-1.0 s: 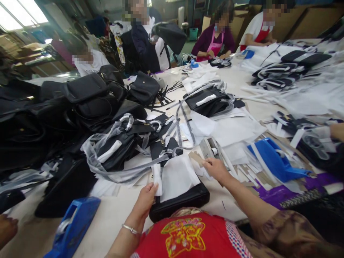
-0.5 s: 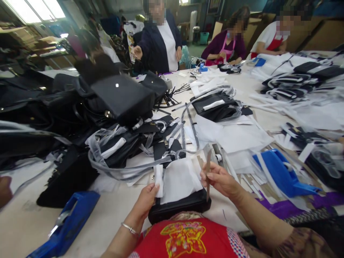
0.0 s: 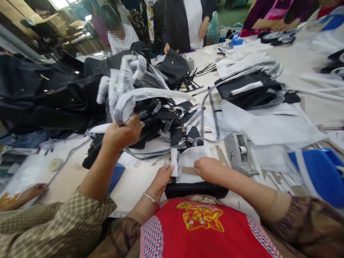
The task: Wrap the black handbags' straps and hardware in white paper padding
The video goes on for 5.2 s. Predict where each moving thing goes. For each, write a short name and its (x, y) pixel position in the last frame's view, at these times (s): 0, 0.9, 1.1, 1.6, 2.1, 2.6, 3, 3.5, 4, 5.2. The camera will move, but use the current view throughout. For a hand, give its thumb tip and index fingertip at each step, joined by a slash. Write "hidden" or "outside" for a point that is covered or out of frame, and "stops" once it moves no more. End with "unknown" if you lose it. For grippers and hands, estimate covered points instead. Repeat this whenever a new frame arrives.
black handbag with white padding: (196, 178) (199, 176) (197, 172) (191, 168) (193, 167) (193, 167) (192, 172) (190, 173) stops
brown cardboard strip: (192, 171) (196, 179) (191, 181) (184, 177) (186, 175) (186, 175) (187, 173) (182, 168) (183, 169) (168, 161)
left hand: (160, 139)/(163, 144) (176, 167)/(171, 158) (176, 168)/(170, 157) (176, 167)/(163, 161) (179, 170)/(167, 160) (178, 169)/(175, 172) (176, 169)/(173, 175) (174, 168)/(172, 177) (172, 164)/(172, 174) (177, 165)/(178, 173)
right hand: (197, 169)/(199, 171) (179, 168)/(180, 171) (174, 167)/(175, 169) (173, 166)/(171, 167) (175, 163)/(172, 164) (174, 163)/(173, 164) (182, 173)/(182, 174) (176, 165)/(178, 167) (178, 161)/(183, 164) (182, 168)/(174, 164)

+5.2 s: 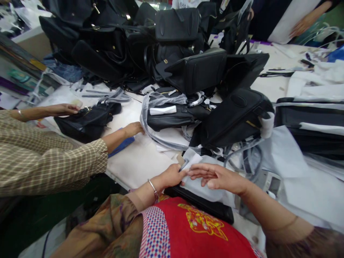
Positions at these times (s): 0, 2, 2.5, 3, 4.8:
black handbag with white padding: (202, 188) (201, 190) (204, 190) (203, 191) (205, 196)
left hand: (190, 171)/(186, 178) (190, 170)/(187, 181) (195, 180)/(189, 185) (194, 181)/(189, 186) (198, 183)/(192, 182)
right hand: (202, 185)/(191, 171) (167, 176)/(163, 159) (190, 172)/(192, 174) (191, 178)/(194, 178) unknown

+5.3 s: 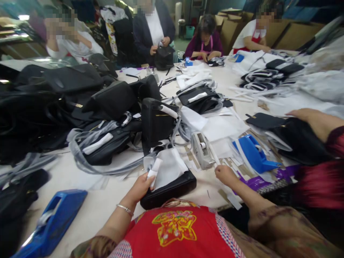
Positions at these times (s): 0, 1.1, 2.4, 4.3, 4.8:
left hand: (156, 175)/(155, 179) (153, 177)/(154, 180) (150, 175)/(154, 177) (177, 167)/(177, 165) (176, 173)/(177, 172)
right hand: (215, 173)/(216, 176) (151, 174)/(158, 177) (155, 175)/(155, 176) unknown

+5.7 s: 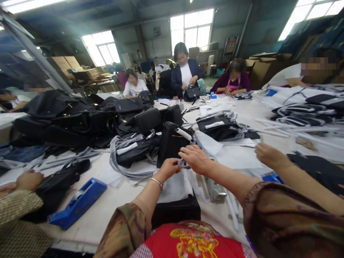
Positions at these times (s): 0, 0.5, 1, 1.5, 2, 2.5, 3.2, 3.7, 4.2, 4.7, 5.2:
black strap in translucent sleeve: (183, 163) (182, 160) (200, 118) (208, 122) (183, 179) (165, 168) (177, 142) (187, 161) (163, 154) (177, 155) (171, 157)
left hand: (181, 168)/(181, 168) (182, 172)/(179, 174) (177, 169)/(176, 171) (173, 164)/(172, 166) unknown
right hand: (186, 160)/(183, 158) (178, 145)/(180, 145) (192, 98)/(200, 92) (239, 72)/(215, 78) (188, 150)/(182, 149) (180, 158)/(176, 151) (194, 168)/(191, 175) (214, 200)/(220, 213) (187, 184)/(188, 188) (188, 188)/(186, 194) (187, 187)/(184, 193)

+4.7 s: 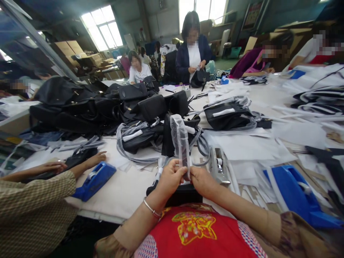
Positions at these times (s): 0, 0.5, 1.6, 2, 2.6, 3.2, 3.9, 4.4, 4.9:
black strap in translucent sleeve: (180, 142) (174, 144) (174, 149) (179, 150) (174, 156) (184, 160) (184, 162) (182, 166) (180, 163)
left hand: (187, 167)/(186, 169) (186, 171)/(183, 177) (184, 175)/(183, 183) (186, 178)/(182, 182) (179, 176)/(176, 182) (186, 186)/(183, 191) (186, 183)/(185, 186) (183, 176)/(179, 181) (183, 174)/(179, 181)
right hand: (191, 174)/(189, 180) (190, 173)/(187, 179) (185, 178)/(191, 183) (187, 183)/(191, 187) (187, 184)/(187, 188) (184, 180)/(189, 184) (186, 171)/(192, 176) (185, 185)/(190, 187) (180, 172)/(189, 176)

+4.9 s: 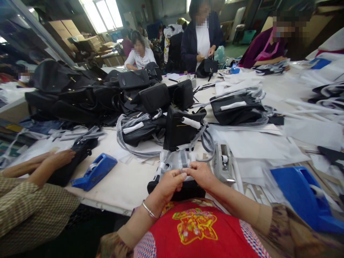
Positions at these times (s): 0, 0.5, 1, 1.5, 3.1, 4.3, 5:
black handbag with white padding: (177, 179) (180, 178) (181, 176) (182, 176) (169, 185) stops
black strap in translucent sleeve: (184, 161) (182, 158) (181, 155) (183, 154) (182, 168) (181, 165) (183, 168)
left hand: (187, 173)/(182, 179) (183, 160)/(180, 166) (180, 154)/(185, 161) (183, 152)/(184, 154) (182, 171)/(183, 182) (182, 172)/(180, 180) (183, 174)/(185, 181)
right hand: (183, 169)/(194, 175) (185, 161)/(190, 167) (182, 158)/(188, 163) (185, 160)/(186, 162) (184, 179)/(187, 187) (206, 182)/(207, 183) (202, 178)/(204, 184)

